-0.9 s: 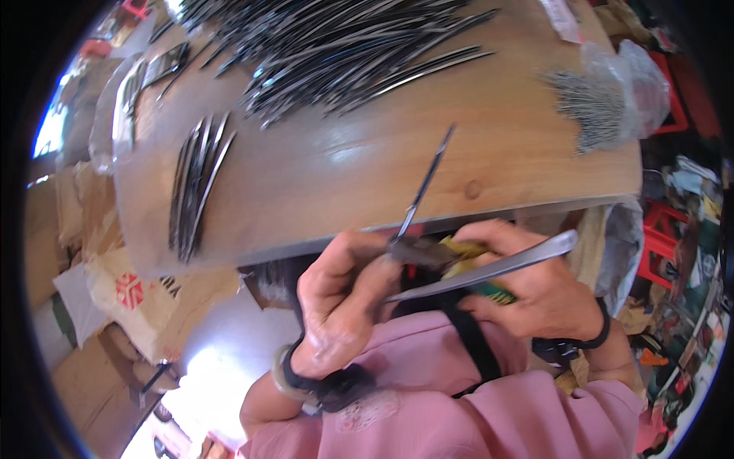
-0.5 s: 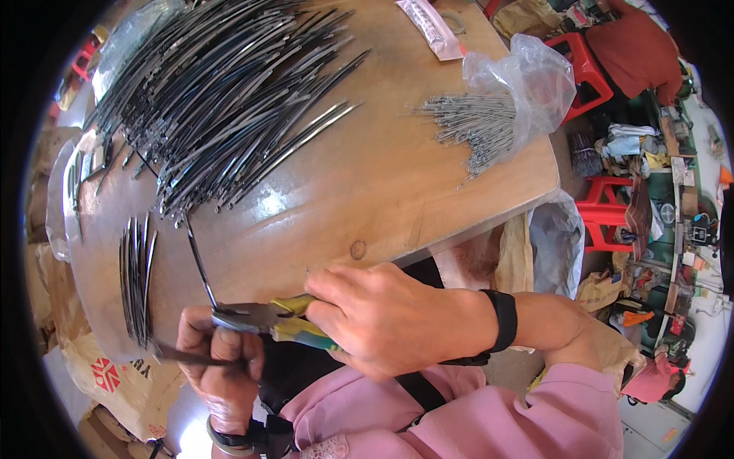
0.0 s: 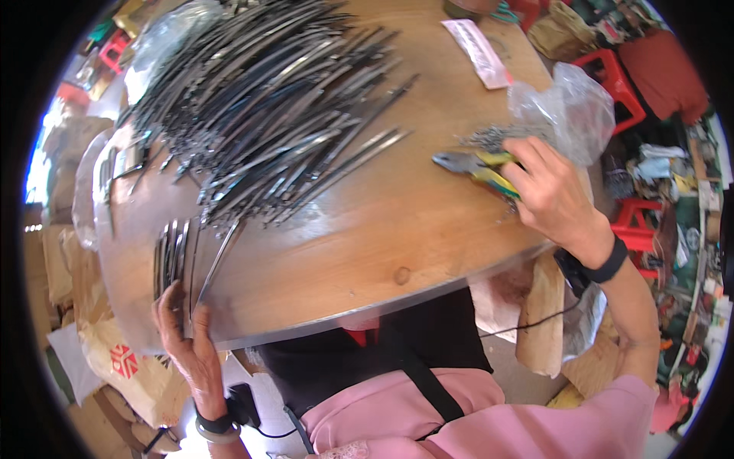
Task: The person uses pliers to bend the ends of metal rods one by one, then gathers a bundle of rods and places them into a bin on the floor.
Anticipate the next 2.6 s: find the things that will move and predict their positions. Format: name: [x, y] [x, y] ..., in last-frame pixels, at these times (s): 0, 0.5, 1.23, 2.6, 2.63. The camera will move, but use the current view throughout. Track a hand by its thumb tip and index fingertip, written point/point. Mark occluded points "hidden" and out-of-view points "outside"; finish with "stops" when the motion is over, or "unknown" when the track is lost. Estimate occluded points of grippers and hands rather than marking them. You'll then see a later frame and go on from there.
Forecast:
yellow and green pliers: [482, 168] [512, 119] [562, 227] [410, 283] [402, 286]
pair of thin metal rods: [219, 262] [210, 281] stops
pair of thin metal rods: hidden hidden [255, 265] [354, 302] [355, 303]
left hand: [196, 305]/[183, 286] [279, 225]/[274, 209] [248, 344]/[250, 312] [373, 357]/[375, 352] [373, 357]/[375, 353]
right hand: [518, 186]/[516, 171] [538, 172]/[546, 155] [576, 246]/[565, 233] [442, 307]/[439, 287] [439, 309]/[436, 289]

